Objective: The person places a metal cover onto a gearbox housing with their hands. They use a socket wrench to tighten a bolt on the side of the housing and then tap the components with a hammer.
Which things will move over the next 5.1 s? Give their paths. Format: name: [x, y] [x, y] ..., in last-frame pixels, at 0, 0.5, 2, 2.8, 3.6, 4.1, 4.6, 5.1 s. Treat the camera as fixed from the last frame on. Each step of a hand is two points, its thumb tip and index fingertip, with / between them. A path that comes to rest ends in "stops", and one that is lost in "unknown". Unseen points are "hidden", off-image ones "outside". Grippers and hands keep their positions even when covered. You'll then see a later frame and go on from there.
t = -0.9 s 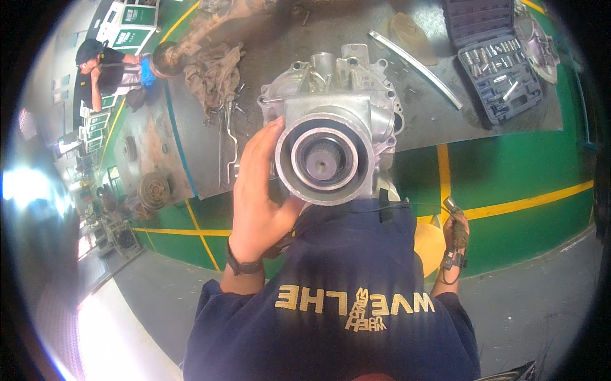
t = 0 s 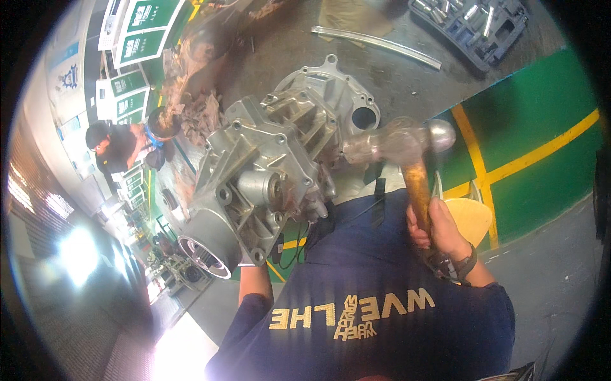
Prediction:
ball-peen hammer with wooden handle: [413, 173] [414, 136] [149, 377] [133, 341] [181, 358] [162, 340] [154, 331] [176, 279]
left hand: [263, 202]/[209, 184] [260, 204]/[209, 190] [290, 200]/[207, 172] [287, 208]/[208, 175] [285, 208]/[206, 174] [282, 205]/[202, 176] [246, 300]/[227, 276] [234, 262]/[229, 255]
right hand: [435, 194]/[413, 223] [436, 163]/[410, 205] [348, 363]/[361, 343] [259, 361]/[298, 345] [322, 371]/[341, 354] [283, 359]/[306, 345] [190, 323]/[196, 302] [225, 274]/[212, 261]

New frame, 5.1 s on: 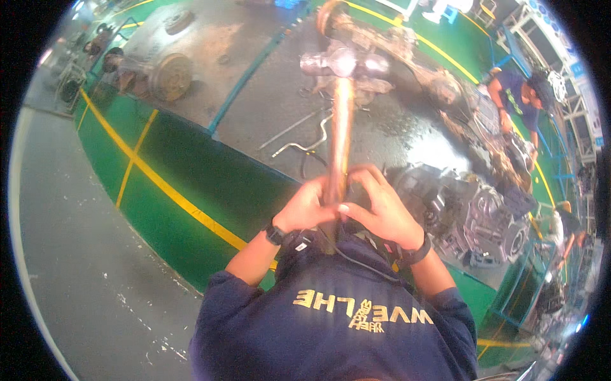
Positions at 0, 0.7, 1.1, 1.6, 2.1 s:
ball-peen hammer with wooden handle: [342, 119] [253, 110] [265, 116] [249, 126] [287, 140]
left hand: [344, 206]/[345, 191] [269, 126]/[270, 132] [271, 136]/[262, 143] [249, 157]/[243, 146] [359, 207]/[361, 193]
right hand: [344, 208]/[351, 177] [405, 243]/[405, 227] [489, 206]/[480, 205] [518, 239]/[499, 224] [484, 289]/[479, 276]

